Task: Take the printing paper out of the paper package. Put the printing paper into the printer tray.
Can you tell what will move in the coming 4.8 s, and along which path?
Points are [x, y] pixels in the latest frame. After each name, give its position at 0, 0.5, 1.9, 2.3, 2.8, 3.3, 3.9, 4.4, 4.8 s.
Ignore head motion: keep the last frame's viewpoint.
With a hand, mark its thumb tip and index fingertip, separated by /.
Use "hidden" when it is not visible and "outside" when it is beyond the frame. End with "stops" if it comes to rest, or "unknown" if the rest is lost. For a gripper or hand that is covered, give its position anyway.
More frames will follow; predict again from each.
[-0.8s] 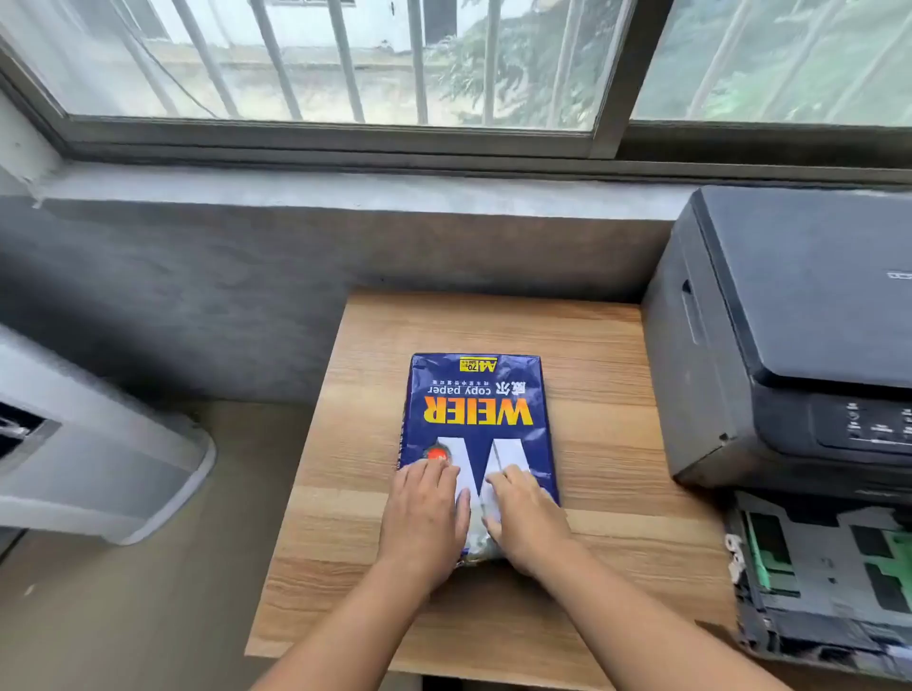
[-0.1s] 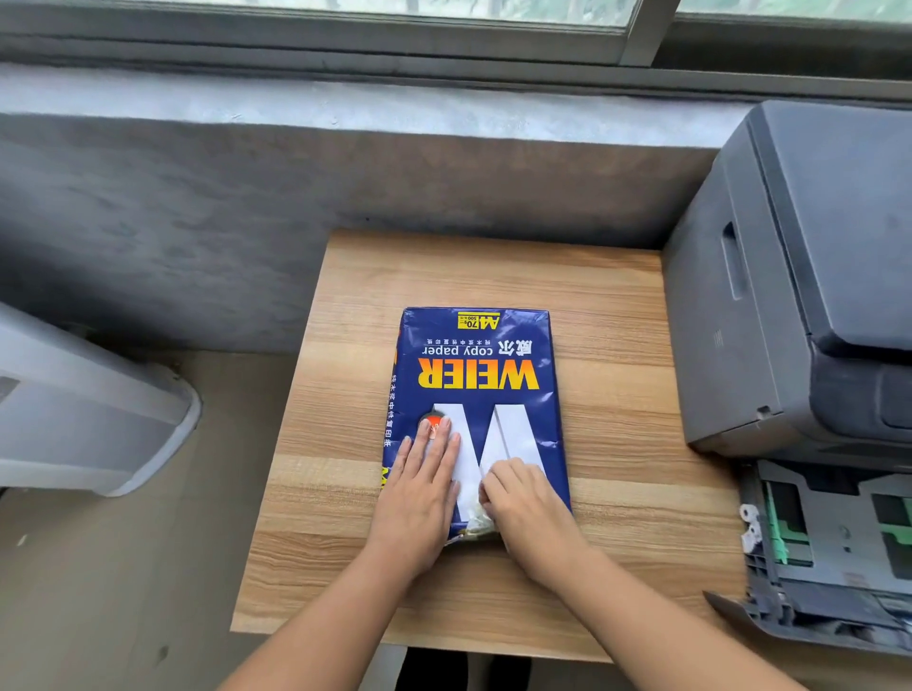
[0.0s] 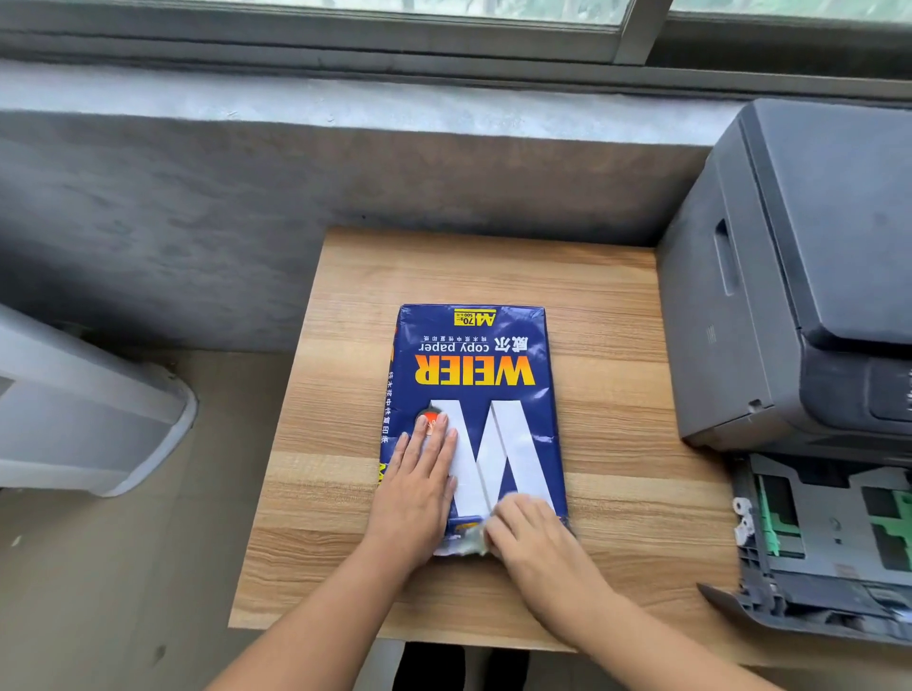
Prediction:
stack of white printing paper: hidden [501, 550] [503, 535] [485, 555] [477, 584] outside outside outside outside
left hand: [450, 475]/[446, 430] [451, 480]/[444, 434] [450, 477]/[443, 431] [453, 480]/[444, 434] [438, 506]/[415, 457] outside/[406, 653] outside/[769, 605] outside/[827, 578] outside/[860, 565]
right hand: [504, 545]/[499, 545] [506, 562]/[520, 538] [544, 546]/[550, 528] [534, 547]/[533, 528] [533, 561]/[526, 543] outside/[592, 636] outside outside outside

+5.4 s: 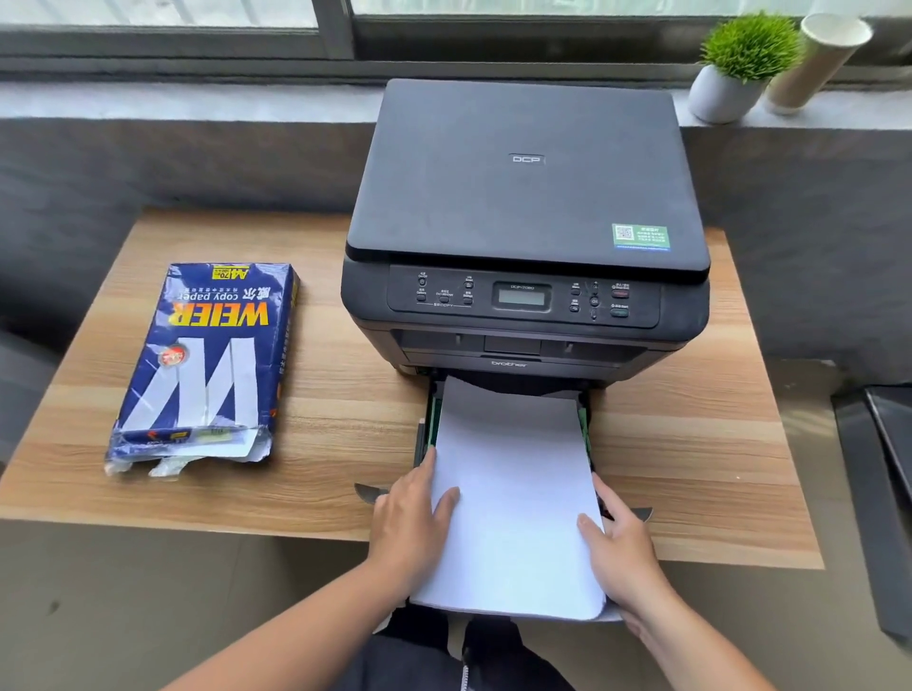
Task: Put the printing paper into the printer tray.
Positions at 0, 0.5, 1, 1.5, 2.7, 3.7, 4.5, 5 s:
stack of white printing paper: [513, 496] [504, 466] [505, 453] [501, 414] stops
black printer paper tray: [506, 449] [506, 449] [506, 449] [506, 449] [506, 449] [506, 449] [506, 449] [503, 425]
left hand: [452, 483]/[425, 440] [445, 468]/[424, 431] [443, 473]/[432, 449] [439, 480]/[435, 463] [436, 443]/[425, 423] [451, 450]/[439, 425] [459, 569]/[456, 559] [456, 504]/[457, 478]
right hand: [583, 523]/[586, 475] [578, 489]/[579, 444] [578, 482]/[581, 446] [563, 408]/[581, 405] [587, 455]/[587, 452] [585, 456]/[586, 451] [550, 584]/[542, 552] [544, 527]/[539, 488]

